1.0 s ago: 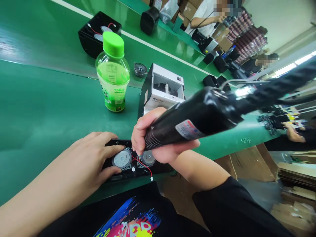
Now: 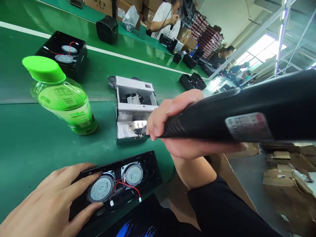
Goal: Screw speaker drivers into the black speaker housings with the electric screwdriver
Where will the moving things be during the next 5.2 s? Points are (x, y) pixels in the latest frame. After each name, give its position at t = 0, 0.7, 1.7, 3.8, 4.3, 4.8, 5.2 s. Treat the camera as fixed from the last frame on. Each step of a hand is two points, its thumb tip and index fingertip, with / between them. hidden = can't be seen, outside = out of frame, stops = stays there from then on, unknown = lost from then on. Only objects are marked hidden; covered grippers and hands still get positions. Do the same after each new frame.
black electric screwdriver: (227, 118) (216, 120) outside (195, 111) hidden hidden hidden
black speaker housing with two drivers: (114, 186) (117, 183) (121, 183) hidden (113, 188) (105, 193) (103, 195)
left hand: (97, 193)/(102, 174) (96, 192)/(104, 176) (104, 194)/(110, 183) unknown

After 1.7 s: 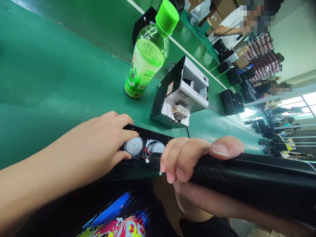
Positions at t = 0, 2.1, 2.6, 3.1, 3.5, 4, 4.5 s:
black speaker housing with two drivers: (141, 151) hidden (137, 151) (138, 150) (136, 150) (133, 149) (137, 152)

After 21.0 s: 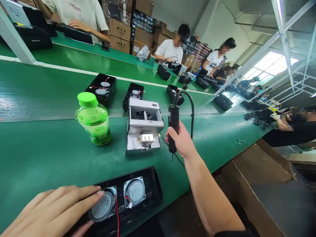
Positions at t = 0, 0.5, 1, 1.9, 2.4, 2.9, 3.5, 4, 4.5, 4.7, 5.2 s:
black electric screwdriver: (173, 126) (198, 117) (198, 126) (187, 144) (184, 151) (183, 161) (200, 132) (184, 115) (165, 185) (183, 186) (180, 195)
black speaker housing with two drivers: hidden (114, 202) (114, 205) (109, 209) (109, 212) (112, 210) stops
right hand: (166, 124)/(170, 121) (236, 132)/(163, 115) (245, 127)/(171, 114) (213, 154)/(164, 145) (197, 161)/(157, 154) (192, 184)/(153, 162) (277, 124)/(190, 116) (225, 101)/(163, 108) (168, 183)/(148, 143) (190, 179)/(172, 175) (183, 183)/(166, 190)

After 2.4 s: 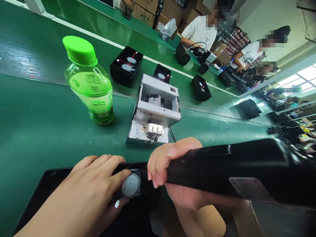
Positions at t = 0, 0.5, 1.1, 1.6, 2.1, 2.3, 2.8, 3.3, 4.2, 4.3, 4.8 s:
black electric screwdriver: (225, 171) (211, 182) hidden hidden hidden outside outside outside outside outside hidden
black speaker housing with two drivers: (96, 197) (100, 197) (102, 194) (101, 196) (99, 195) (100, 195) (100, 195) (103, 191) (108, 191) (109, 191) (111, 188)
left hand: (113, 189)/(128, 180) (121, 187)/(130, 180) (117, 189)/(129, 177) (118, 187)/(130, 177) (120, 188)/(129, 178) (122, 189)/(130, 177) (125, 189)/(130, 177) (126, 191)/(129, 178) (130, 192)/(130, 179) (129, 192)/(129, 180) (123, 191)/(130, 178)
right hand: (260, 204)/(169, 157) (230, 236)/(159, 164) unknown

